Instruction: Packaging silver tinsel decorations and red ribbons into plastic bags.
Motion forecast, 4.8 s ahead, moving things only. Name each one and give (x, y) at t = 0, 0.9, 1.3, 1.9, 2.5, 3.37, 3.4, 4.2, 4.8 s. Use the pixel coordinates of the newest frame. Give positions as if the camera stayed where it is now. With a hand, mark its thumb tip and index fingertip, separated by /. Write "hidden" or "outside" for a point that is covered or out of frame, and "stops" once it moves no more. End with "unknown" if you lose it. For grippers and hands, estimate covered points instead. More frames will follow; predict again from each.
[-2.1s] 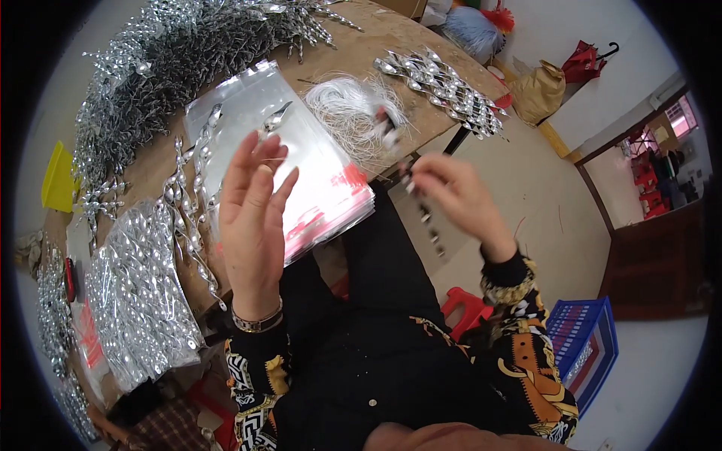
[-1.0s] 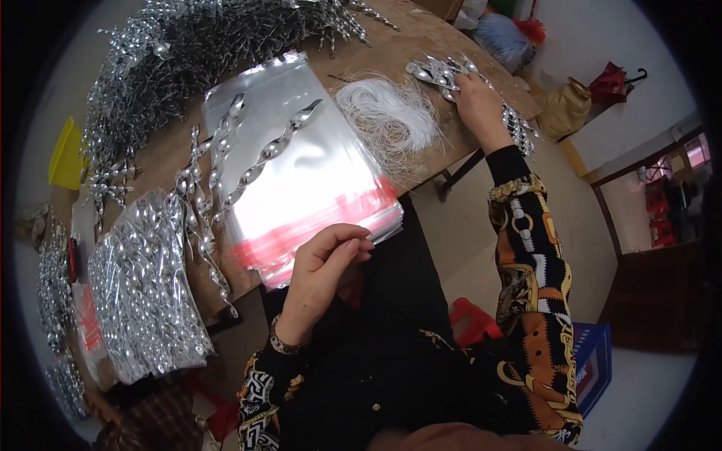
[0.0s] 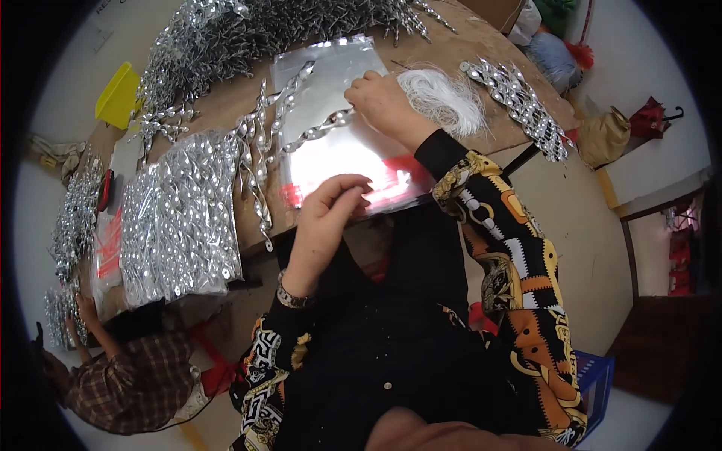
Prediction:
silver twisted spiral ornament: (319, 131) (323, 122) (325, 127) (344, 153) (361, 176) (369, 158) (369, 158) (384, 155) (395, 152)
left hand: (356, 192)/(366, 183) (291, 154)/(282, 136) (271, 163)/(270, 147) (394, 239)/(404, 215) (371, 188)/(380, 179) (376, 168)/(382, 173) (376, 169)/(382, 173) unknown
right hand: (357, 104)/(352, 99) (368, 88)/(364, 91) (416, 67)/(411, 65) (409, 230)/(404, 224) (471, 139)/(471, 136) (444, 148)/(445, 142) (444, 148)/(445, 142) (458, 138)/(459, 137) (464, 127)/(461, 131)

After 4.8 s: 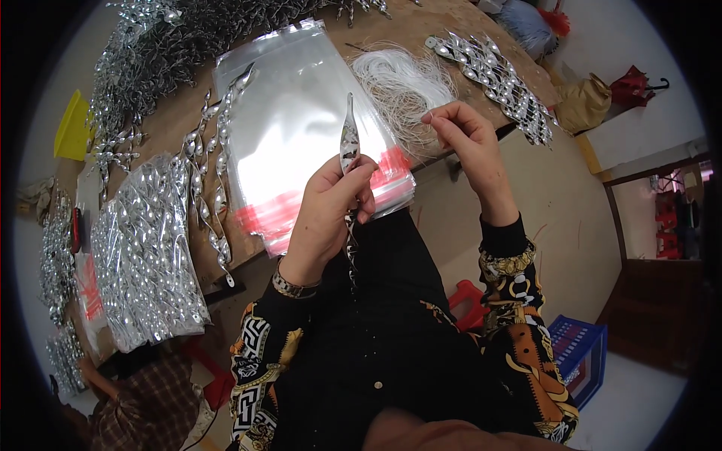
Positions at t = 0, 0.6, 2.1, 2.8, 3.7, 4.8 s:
silver twisted spiral ornament: (350, 175) (364, 188) (340, 187) (337, 172) (350, 166) (368, 170)
thin white string: (424, 120) (397, 162) (386, 166) (369, 182) (401, 162) (392, 160)
left hand: (365, 166)/(373, 169) (379, 153)/(395, 155) (362, 172)/(374, 170) (360, 176)/(365, 183) (341, 174)/(364, 184) (368, 194)/(367, 190)
right hand: (436, 120)/(433, 123) (410, 164)/(409, 162) (404, 160)/(404, 159) (375, 189)/(367, 169) (410, 166)/(411, 164) (403, 166)/(405, 169)

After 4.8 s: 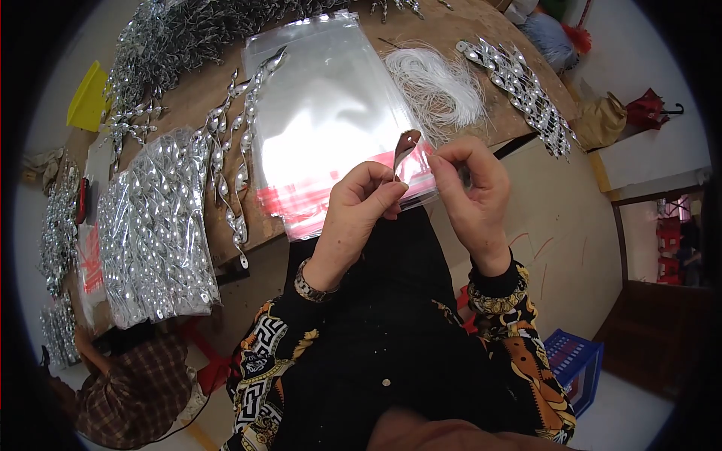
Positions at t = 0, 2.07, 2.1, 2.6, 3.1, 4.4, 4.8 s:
silver twisted spiral ornament: (398, 161) (410, 192) (410, 192) (414, 201) (409, 211) (352, 223) (350, 228)
thin white string: (426, 153) (426, 172) (426, 172) (419, 198) (412, 208) (377, 221) (376, 228)
left hand: (396, 185)/(396, 181) (413, 214)/(409, 208) (414, 215)/(409, 209) (401, 213)/(406, 197) (395, 212)/(404, 205) (281, 159)/(295, 155) (281, 158)/(295, 156)
right hand: (437, 160)/(438, 163) (433, 173)/(430, 167) (433, 174)/(430, 168) (431, 199)/(427, 197) (421, 208)/(420, 206) (459, 232)/(449, 223) (457, 248)/(452, 242)

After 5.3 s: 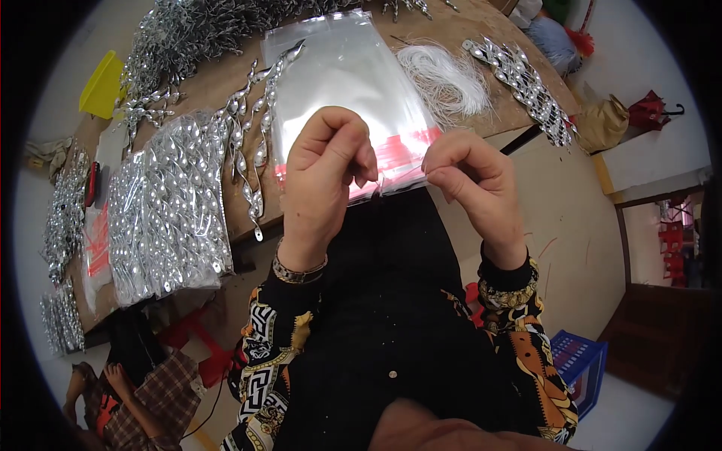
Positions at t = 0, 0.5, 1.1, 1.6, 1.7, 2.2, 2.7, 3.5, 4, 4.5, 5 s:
thin white string: (393, 186) (396, 149) (408, 162) (399, 150) (398, 150) (393, 165) (394, 164) (419, 152) (427, 150) (412, 142) (416, 151)
left hand: (354, 124)/(361, 127) (384, 136)/(387, 125) (394, 163)/(400, 159) (384, 148)/(395, 147) (384, 148)/(394, 146) (386, 150)/(397, 149) (386, 150)/(397, 149) (407, 159)/(410, 153) (412, 159)/(420, 157) (398, 152)/(406, 151) (407, 157)/(415, 155)
right hand: (434, 172)/(433, 171) (409, 156)/(403, 147) (419, 148)/(416, 146) (405, 166)/(397, 138) (404, 167)/(396, 139) (401, 173)/(394, 139) (403, 174)/(396, 138) (439, 148)/(432, 132) (445, 144)/(449, 142) (451, 135)/(448, 143) (433, 167)/(434, 166)

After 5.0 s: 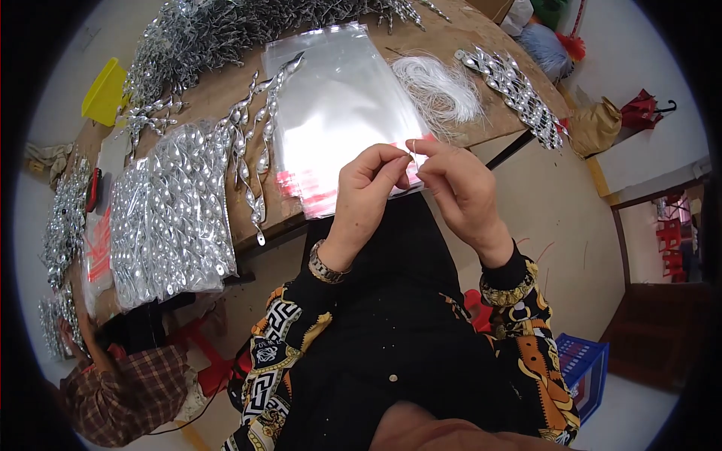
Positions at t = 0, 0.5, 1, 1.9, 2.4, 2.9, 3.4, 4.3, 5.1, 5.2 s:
thin white string: (412, 156) (413, 169) (411, 172) (414, 169) (417, 173) (419, 167) (415, 169) stops
left hand: (403, 161)/(411, 159) (405, 166)/(413, 164) (404, 169)/(411, 170) (403, 173)/(413, 178) (410, 177)/(417, 182) (406, 172)/(412, 179) (409, 175)/(418, 177) (408, 176)/(415, 177) stops
right hand: (428, 170)/(429, 169) (425, 180)/(423, 178) (420, 187)/(418, 184) (430, 169)/(426, 170) (429, 169)/(426, 167) (435, 165)/(432, 157) (425, 168)/(422, 169) stops

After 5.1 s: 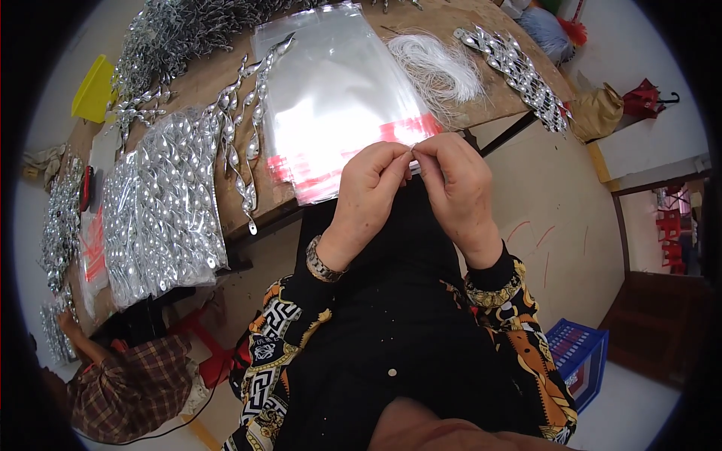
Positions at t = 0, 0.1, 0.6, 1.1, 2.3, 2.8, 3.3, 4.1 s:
thin white string: (412, 150) (412, 150) (410, 148) (418, 149) (426, 160) (470, 141) (447, 157) (448, 150)
left hand: (407, 158)/(412, 161) (406, 158)/(411, 161) (405, 154)/(414, 158) (409, 154)/(418, 157) (410, 164)/(416, 163) (402, 174)/(407, 179) (418, 181)/(422, 187) (414, 173)/(418, 181)
right hand: (425, 153)/(426, 149) (426, 152)/(426, 149) (425, 151)/(425, 148) (427, 147)/(421, 145) (444, 135)/(439, 139) (553, 101)/(544, 104) (495, 106)/(491, 112) (488, 101)/(489, 110)

